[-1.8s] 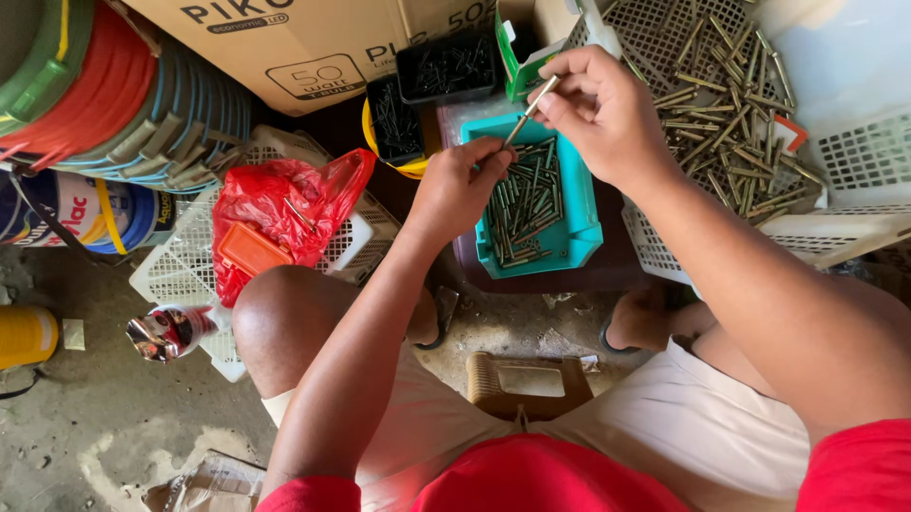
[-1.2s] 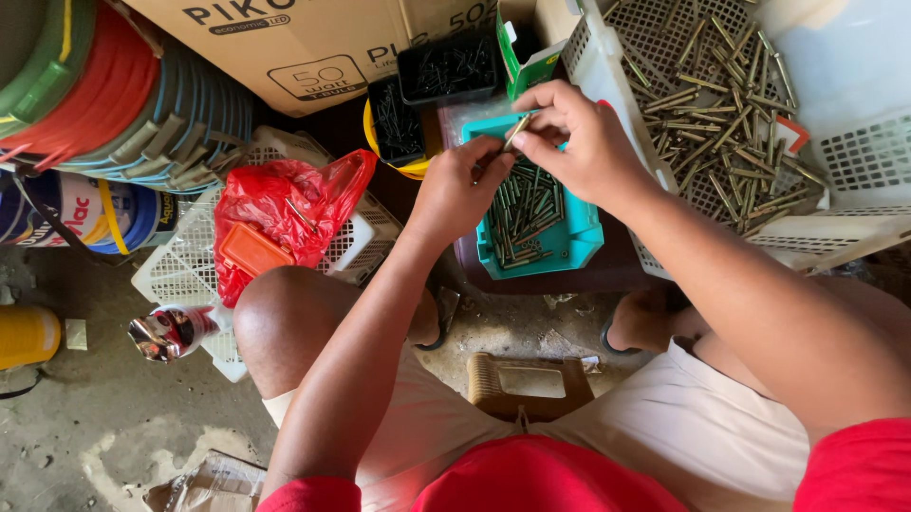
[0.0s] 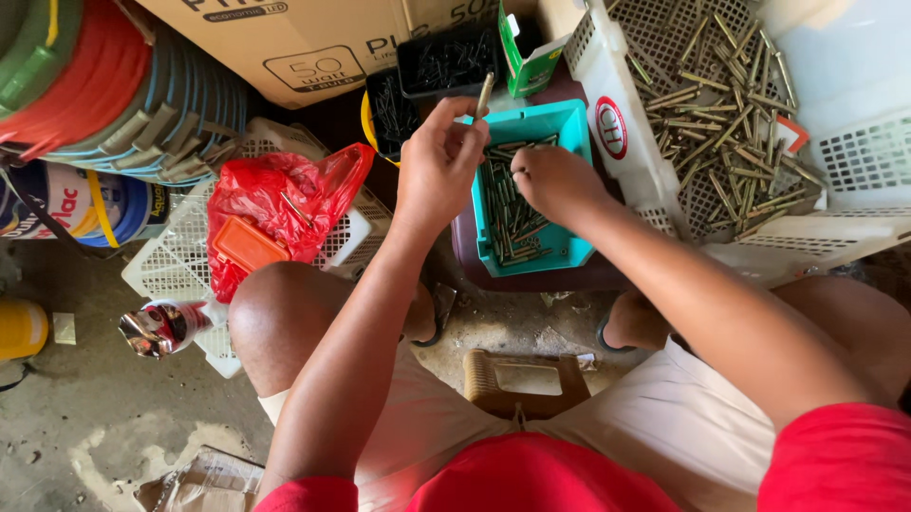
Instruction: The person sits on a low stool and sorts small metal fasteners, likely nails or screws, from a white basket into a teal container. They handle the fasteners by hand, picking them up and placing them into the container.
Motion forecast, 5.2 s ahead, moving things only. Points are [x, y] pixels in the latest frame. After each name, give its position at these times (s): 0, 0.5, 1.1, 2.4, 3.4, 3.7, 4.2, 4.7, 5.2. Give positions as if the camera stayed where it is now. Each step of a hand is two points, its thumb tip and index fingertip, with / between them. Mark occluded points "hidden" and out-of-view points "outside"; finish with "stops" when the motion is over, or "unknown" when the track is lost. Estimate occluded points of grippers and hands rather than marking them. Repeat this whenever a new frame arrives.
brass-coloured anchor bolt: [483, 102] [481, 100] [479, 102] [523, 131] [515, 118] [507, 116] [509, 118] [514, 127] [533, 148]
left hand: [479, 128]/[484, 114] [476, 128]/[477, 112] [473, 129]/[476, 116] [512, 149]/[518, 132] [504, 139]/[508, 124] [498, 136]/[502, 123] [498, 138]/[502, 125] [501, 140]/[508, 125] [517, 157]/[525, 143]
right hand: [522, 170]/[517, 174] [507, 162]/[516, 174] [500, 176]/[504, 175] [570, 111]/[566, 118] [530, 192]/[537, 187] [541, 240]/[548, 243] [536, 245]/[550, 261] [552, 157]/[551, 141] [569, 145]/[571, 135]

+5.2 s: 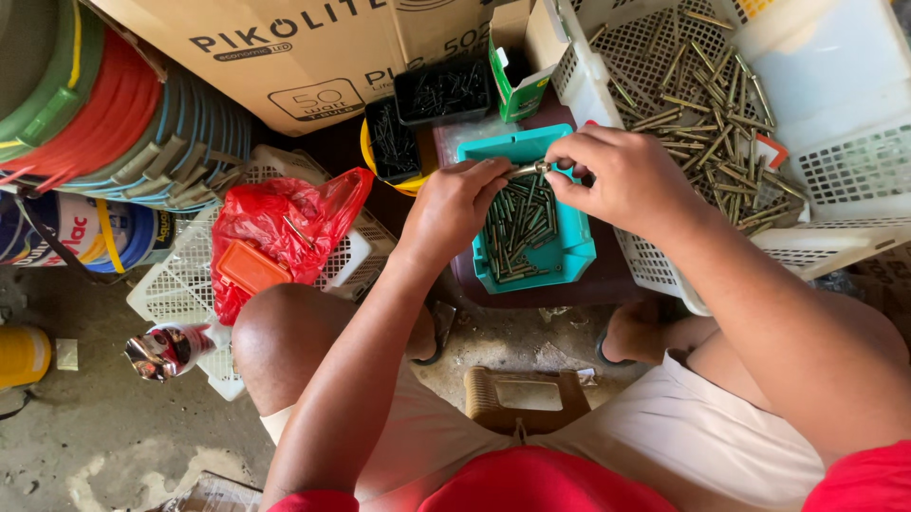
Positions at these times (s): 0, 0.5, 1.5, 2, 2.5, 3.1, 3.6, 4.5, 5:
brass-coloured anchor bolt: [522, 171] [523, 180] [519, 176] [520, 175] [523, 174] [532, 167] [544, 163] hidden hidden
small metal nut: [544, 166] [544, 177] hidden hidden [545, 169] [558, 163] [570, 158] hidden hidden
left hand: [507, 179]/[515, 166] [505, 186]/[515, 172] [504, 182]/[512, 169] [503, 182]/[511, 169] [505, 181]/[511, 167] [521, 170]/[527, 157] [527, 166]/[534, 151] [533, 155]/[532, 146] [520, 153]/[524, 149]
right hand: [555, 167]/[556, 159] [550, 177]/[551, 171] [545, 161]/[561, 175] [542, 162]/[559, 178] [540, 183]/[553, 160] [551, 162]/[577, 168] [552, 167]/[566, 148] [719, 107]/[744, 77] [546, 187]/[548, 194]

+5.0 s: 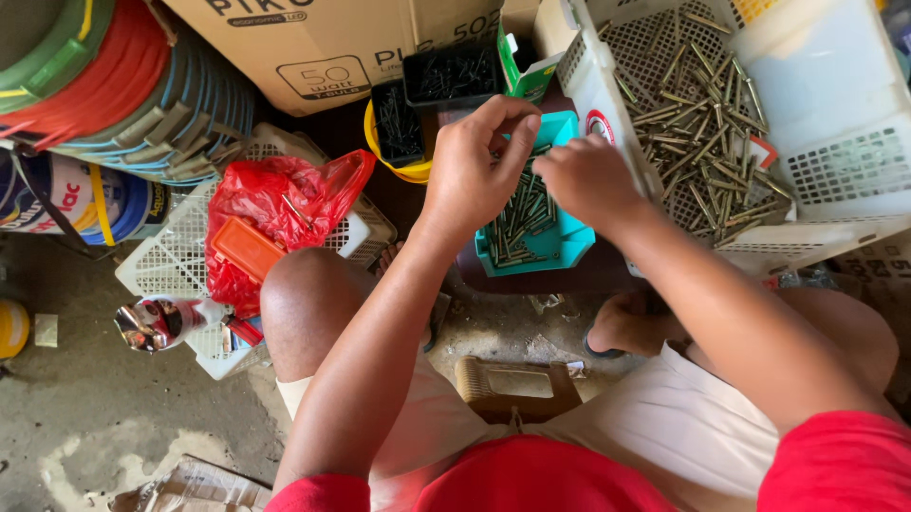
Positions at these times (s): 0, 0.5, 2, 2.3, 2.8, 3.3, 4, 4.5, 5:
brass-coloured anchor bolt: hidden hidden [540, 141] [540, 141] [516, 104] [522, 104] [512, 97] [512, 100] [528, 122]
metal anchor sleeve: hidden hidden hidden hidden hidden hidden [501, 179] [525, 142] [566, 80]
left hand: [535, 122]/[538, 121] [512, 117]/[518, 109] [517, 164]/[527, 157] [523, 169]/[529, 157] [502, 141]/[506, 131] [509, 139]/[511, 129] [499, 134]/[500, 124] [494, 132]/[499, 124] [508, 146]/[510, 146]
right hand: [550, 172]/[552, 179] [509, 179]/[512, 188] [540, 145]/[537, 134] [540, 143]/[538, 133] [530, 195]/[524, 188] [519, 225]/[528, 236] [504, 188]/[500, 169] [520, 160]/[521, 142] [562, 93]/[561, 78]

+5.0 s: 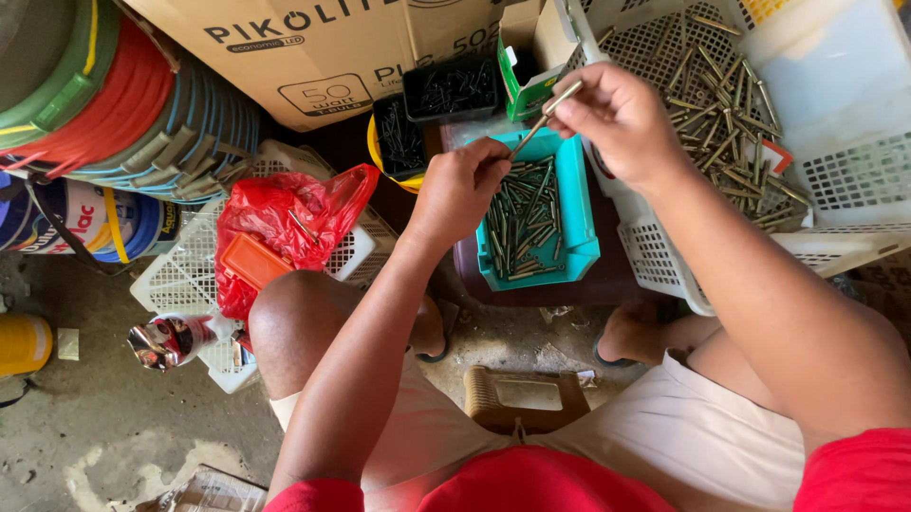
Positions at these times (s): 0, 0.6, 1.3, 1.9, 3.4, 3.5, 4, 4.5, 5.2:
brass-coloured anchor bolt: [525, 139] [528, 144] [489, 143] [474, 143] [484, 154] [486, 153] [508, 168] [512, 174] [526, 157]
metal anchor sleeve: [562, 97] [538, 134] [496, 153] [484, 164] [490, 182] [492, 182] [510, 191] [512, 195] hidden
short metal sleeve: hidden hidden hidden hidden hidden hidden [527, 149] [522, 155] [544, 120]
left hand: [505, 164]/[508, 163] [507, 168]/[513, 156] [490, 134]/[519, 133] [483, 135]/[497, 142] [489, 158]/[507, 158] [489, 156]/[513, 154] [506, 157]/[534, 168] [513, 170]/[541, 184] [519, 180]/[539, 182]
right hand: [559, 110]/[557, 95] [529, 150]/[527, 135] [507, 168]/[505, 169] [514, 205]/[514, 205] [508, 266]/[500, 259] [502, 221]/[507, 227] [527, 158]/[523, 138] [523, 166]/[526, 150] [540, 129]/[540, 115]

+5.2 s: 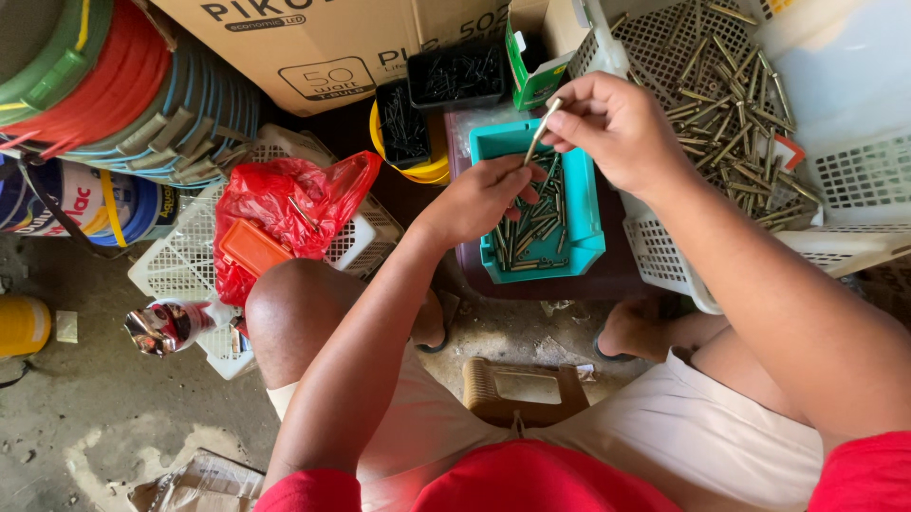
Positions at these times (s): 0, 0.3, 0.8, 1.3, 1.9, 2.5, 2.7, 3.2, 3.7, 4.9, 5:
brass-coloured anchor bolt: [532, 148] [529, 155] [529, 151] [513, 134] [504, 126] [503, 132] stops
short metal sleeve: [552, 110] [538, 139] [537, 146] [519, 130] [510, 120] [513, 124] [514, 127] stops
left hand: [525, 171]/[544, 174] [517, 170]/[537, 161] [509, 153]/[526, 134] [498, 138]/[507, 146] [500, 134]/[497, 140] [506, 138]/[500, 142] stops
right hand: [548, 119]/[548, 104] [539, 147]/[535, 136] [529, 162]/[530, 153] [536, 183]/[538, 185] [544, 196]/[553, 204] [527, 236]/[537, 248] [530, 266]/[537, 266] [528, 244]/[537, 254] [522, 247]/[534, 257] [540, 216]/[539, 232] [542, 219]/[542, 232]

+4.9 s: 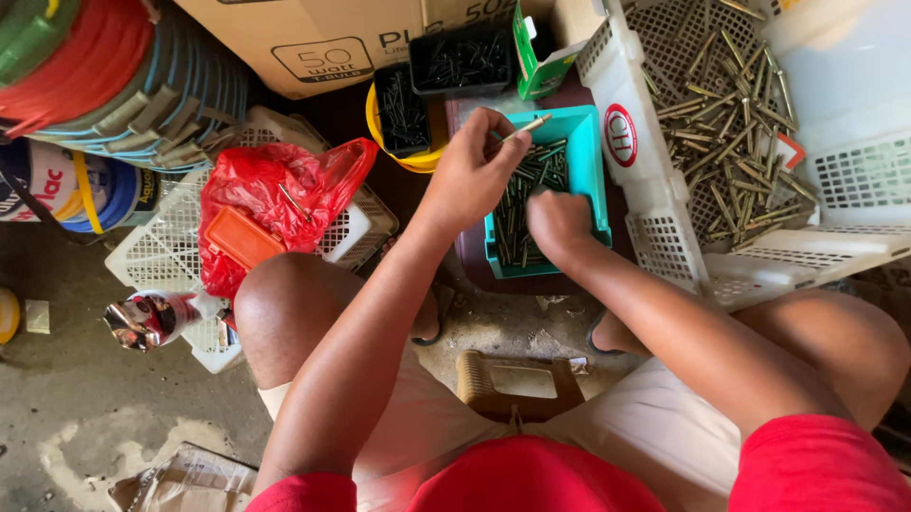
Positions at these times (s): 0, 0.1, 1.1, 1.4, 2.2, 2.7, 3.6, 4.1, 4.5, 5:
brass-coloured anchor bolt: [522, 129] [523, 127] [548, 140] [552, 147] [557, 158] [556, 152] [558, 136] [563, 140] [543, 126] [540, 125]
short metal sleeve: [532, 125] [531, 122] [553, 137] [557, 146] hidden hidden hidden hidden hidden hidden
small metal washer: hidden hidden [571, 133] [576, 140] [564, 158] [562, 151] hidden hidden hidden hidden
left hand: [525, 139]/[515, 140] [522, 136]/[514, 139] [535, 134]/[530, 151] [536, 142]/[531, 158] [554, 148]/[527, 177] [550, 145]/[523, 171] [548, 131]/[535, 166] [552, 141]/[555, 156] [537, 122]/[545, 146] [542, 113]/[546, 142]
right hand: [543, 209]/[542, 225] [546, 212]/[545, 225] [580, 132]/[573, 146] [581, 138]/[583, 150] [567, 160]/[576, 169] [558, 160]/[550, 130] [561, 138]/[555, 124] [556, 146]/[547, 127] [553, 157]/[544, 135] [544, 226]/[548, 238]

